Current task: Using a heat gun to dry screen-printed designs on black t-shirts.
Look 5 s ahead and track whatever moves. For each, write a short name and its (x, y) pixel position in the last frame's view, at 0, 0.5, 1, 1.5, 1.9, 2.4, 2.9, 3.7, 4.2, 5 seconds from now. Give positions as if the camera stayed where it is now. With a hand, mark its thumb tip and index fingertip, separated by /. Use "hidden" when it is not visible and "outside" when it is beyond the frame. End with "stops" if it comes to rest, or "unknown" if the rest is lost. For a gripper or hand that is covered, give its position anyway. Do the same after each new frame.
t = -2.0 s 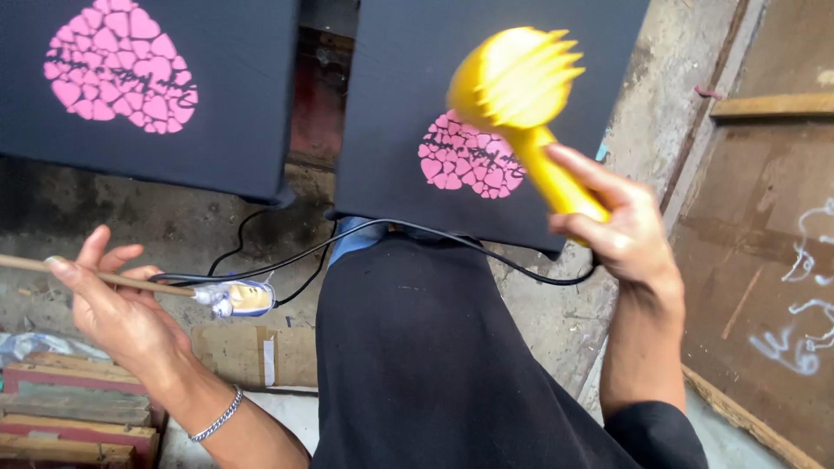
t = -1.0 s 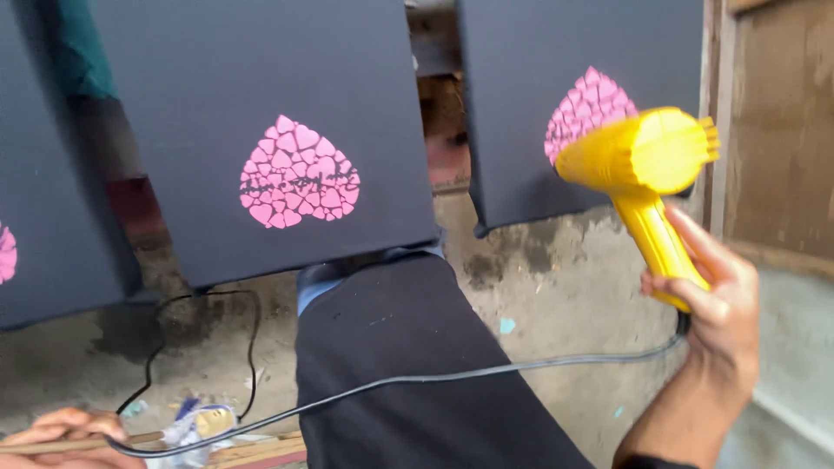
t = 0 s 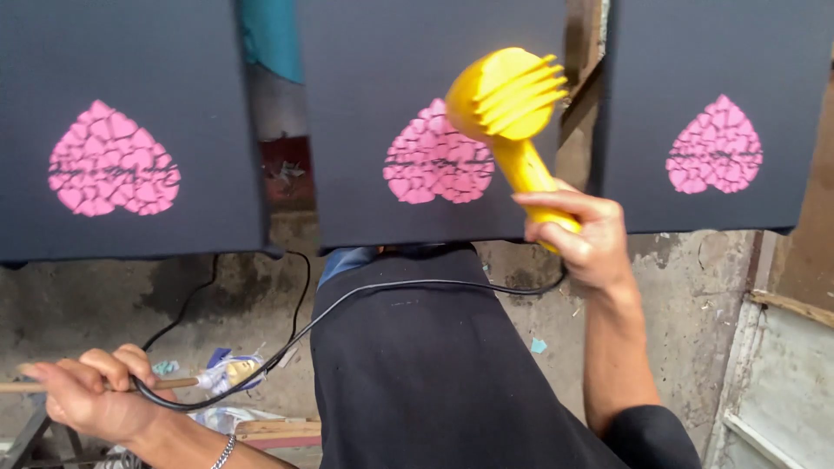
yellow heat gun with black cord: (511, 120) (463, 120) (466, 97) (465, 115) (440, 107) (478, 126) (432, 116) (418, 133) (506, 136) (435, 145)
tan extension cord with taped socket: (91, 386) (11, 355) (9, 341) (30, 336) (36, 328) (37, 314) (34, 305) (35, 310) (45, 303) (49, 310)
left hand: (38, 366)/(109, 396) outside/(49, 370) (6, 307)/(71, 356) (38, 299)/(101, 339) (50, 292)/(113, 334) (17, 280)/(66, 282) outside/(30, 270) (28, 274)/(110, 313) (51, 268)/(121, 312) (56, 275)/(124, 320)
right hand: (533, 232)/(517, 202) (488, 230)/(475, 210) (485, 212)/(471, 193) (493, 221)/(481, 205) (464, 220)/(456, 205) (501, 233)/(491, 220) (457, 228)/(444, 216) (448, 238)/(435, 230) (516, 240)/(512, 225) (461, 248)/(451, 236)

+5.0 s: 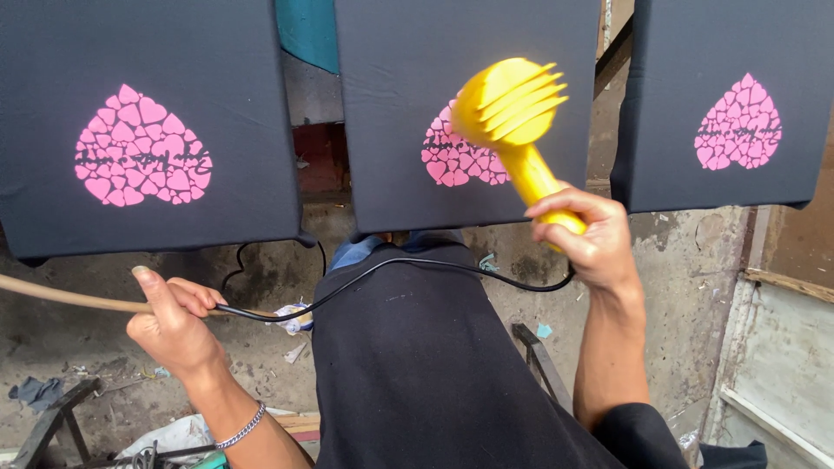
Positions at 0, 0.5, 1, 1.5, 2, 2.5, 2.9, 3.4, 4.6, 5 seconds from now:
yellow heat gun with black cord: (513, 130) (574, 140) (485, 148) (594, 145) (506, 145) (540, 151) (589, 167) (468, 171) (509, 166) (507, 181)
tan extension cord with taped socket: (137, 307) (147, 290) (138, 302) (152, 288) (148, 296) (151, 299) (157, 288) (153, 306) (242, 376) (259, 390)
left hand: (142, 271)/(204, 315) (160, 251)/(215, 305) (160, 263)/(215, 318) (175, 250)/(220, 309) (171, 255)/(219, 314) (173, 257)/(220, 316) (184, 250)/(225, 308) (179, 265)/(224, 321) (264, 336)/(307, 380) (280, 348)/(324, 389)
right hand: (539, 231)/(531, 220) (580, 242)/(578, 226) (521, 246)/(511, 235) (599, 246)/(597, 232) (526, 245)/(520, 234) (556, 251)/(552, 238) (593, 266)/(589, 251) (510, 262)/(500, 255) (558, 253)/(546, 245) (564, 261)/(551, 254)

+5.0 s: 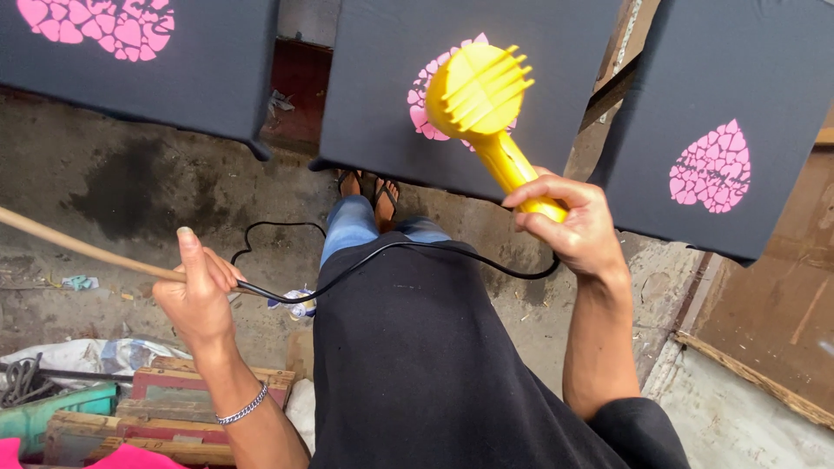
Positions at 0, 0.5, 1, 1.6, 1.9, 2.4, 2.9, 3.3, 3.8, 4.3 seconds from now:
yellow heat gun with black cord: (485, 117) (572, 152) (477, 115) (548, 143) (569, 162) (456, 113) (520, 138) (487, 132) (556, 154) (604, 157)
tan extension cord with taped socket: (146, 268) (179, 247) (157, 278) (182, 252) (188, 228) (116, 240) (103, 197) (98, 183) (106, 190) (177, 137)
left hand: (186, 232)/(226, 294) (224, 216)/(254, 279) (197, 247)/(244, 302) (224, 223)/(263, 283) (231, 202)/(265, 266) (162, 211)/(209, 273) (154, 171)/(179, 243) (155, 159)/(178, 231) (179, 175)/(183, 234) (313, 212)/(326, 200)
right hand: (520, 220)/(510, 207) (586, 257)/(580, 242) (509, 219)/(501, 205) (563, 243)/(562, 231) (579, 263)/(580, 251) (488, 218)/(482, 206) (528, 245)/(524, 228) (497, 245)/(492, 231) (545, 261)/(540, 245) (552, 252)/(558, 243)

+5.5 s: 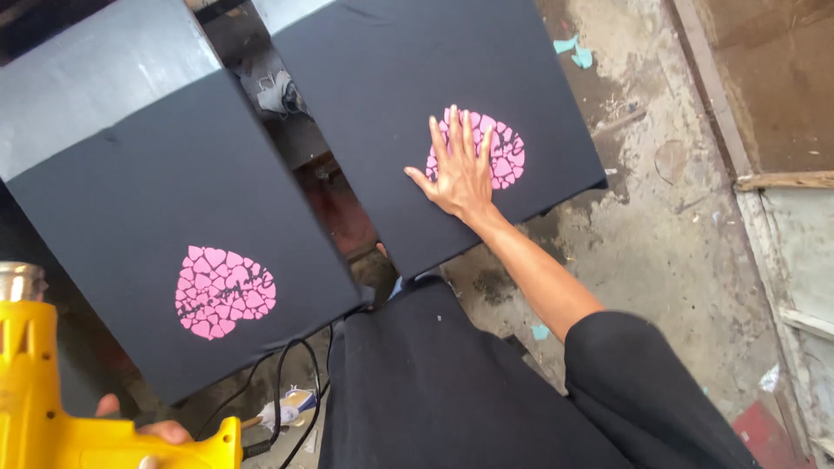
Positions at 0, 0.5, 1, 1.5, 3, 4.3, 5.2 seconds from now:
right hand: (408, 168)/(433, 117) (438, 117)/(469, 67) (379, 73)/(408, 16) outside outside outside outside

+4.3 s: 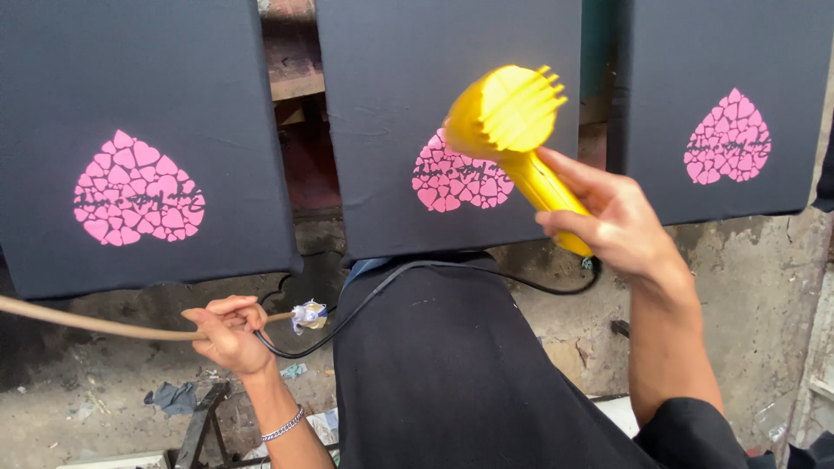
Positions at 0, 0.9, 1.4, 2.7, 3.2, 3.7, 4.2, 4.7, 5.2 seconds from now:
yellow heat gun with black cord: (511, 137) (563, 137) (487, 145) (528, 149) (563, 156) (482, 172) (587, 174) (474, 176) (565, 174)
tan extension cord with taped socket: (150, 334) (154, 303) (151, 310) (168, 302) (178, 305) (164, 326) (180, 307) (173, 326) (186, 312)
left hand: (191, 313)/(253, 304) (202, 288)/(259, 290) (202, 292)/(260, 293) (225, 289)/(280, 296) (221, 284)/(276, 298) (216, 308)/(273, 315) (229, 290)/(283, 306) (224, 308)/(282, 321) (235, 294)/(288, 311)
right hand: (539, 220)/(538, 147) (570, 223)/(582, 156) (510, 225)/(512, 156) (545, 233)/(550, 163) (567, 240)/(583, 172) (506, 251)/(509, 182) (590, 256)/(609, 191) (501, 256)/(499, 190) (575, 257)/(588, 191)

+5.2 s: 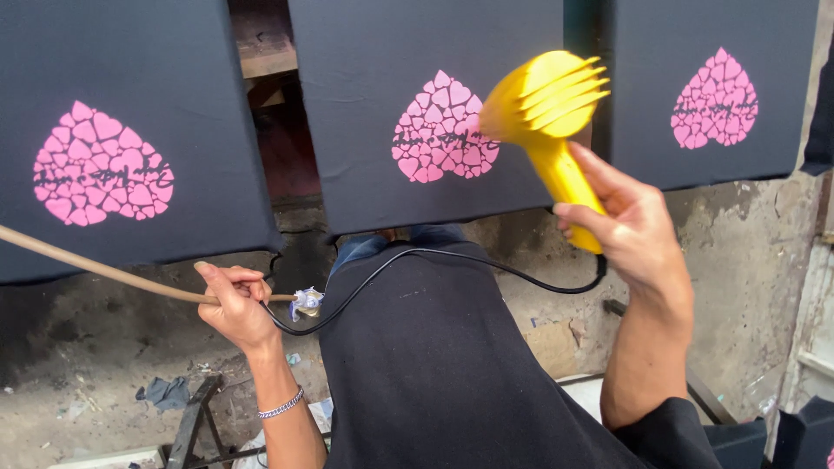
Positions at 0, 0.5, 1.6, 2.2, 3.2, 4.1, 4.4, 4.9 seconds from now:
yellow heat gun with black cord: (545, 125) (508, 133) (541, 146) (462, 158) (457, 158) (522, 161) (440, 170) (552, 158)
tan extension cord with taped socket: (150, 285) (142, 291) (146, 281) (138, 307) (147, 298) (159, 282) (149, 296) (162, 275)
left hand: (203, 267)/(263, 285) (199, 273)/(260, 290) (208, 265)/(263, 284) (197, 286)/(257, 300) (205, 280)/(264, 296) (214, 261)/(270, 282) (205, 276)/(265, 292) (216, 257)/(272, 278)
right hand: (558, 212)/(570, 143) (523, 220)/(532, 149) (551, 231)/(565, 165) (493, 236)/(490, 169) (487, 239)/(484, 172) (540, 241)/(547, 177) (477, 244)/(470, 179) (565, 239)/(574, 177)

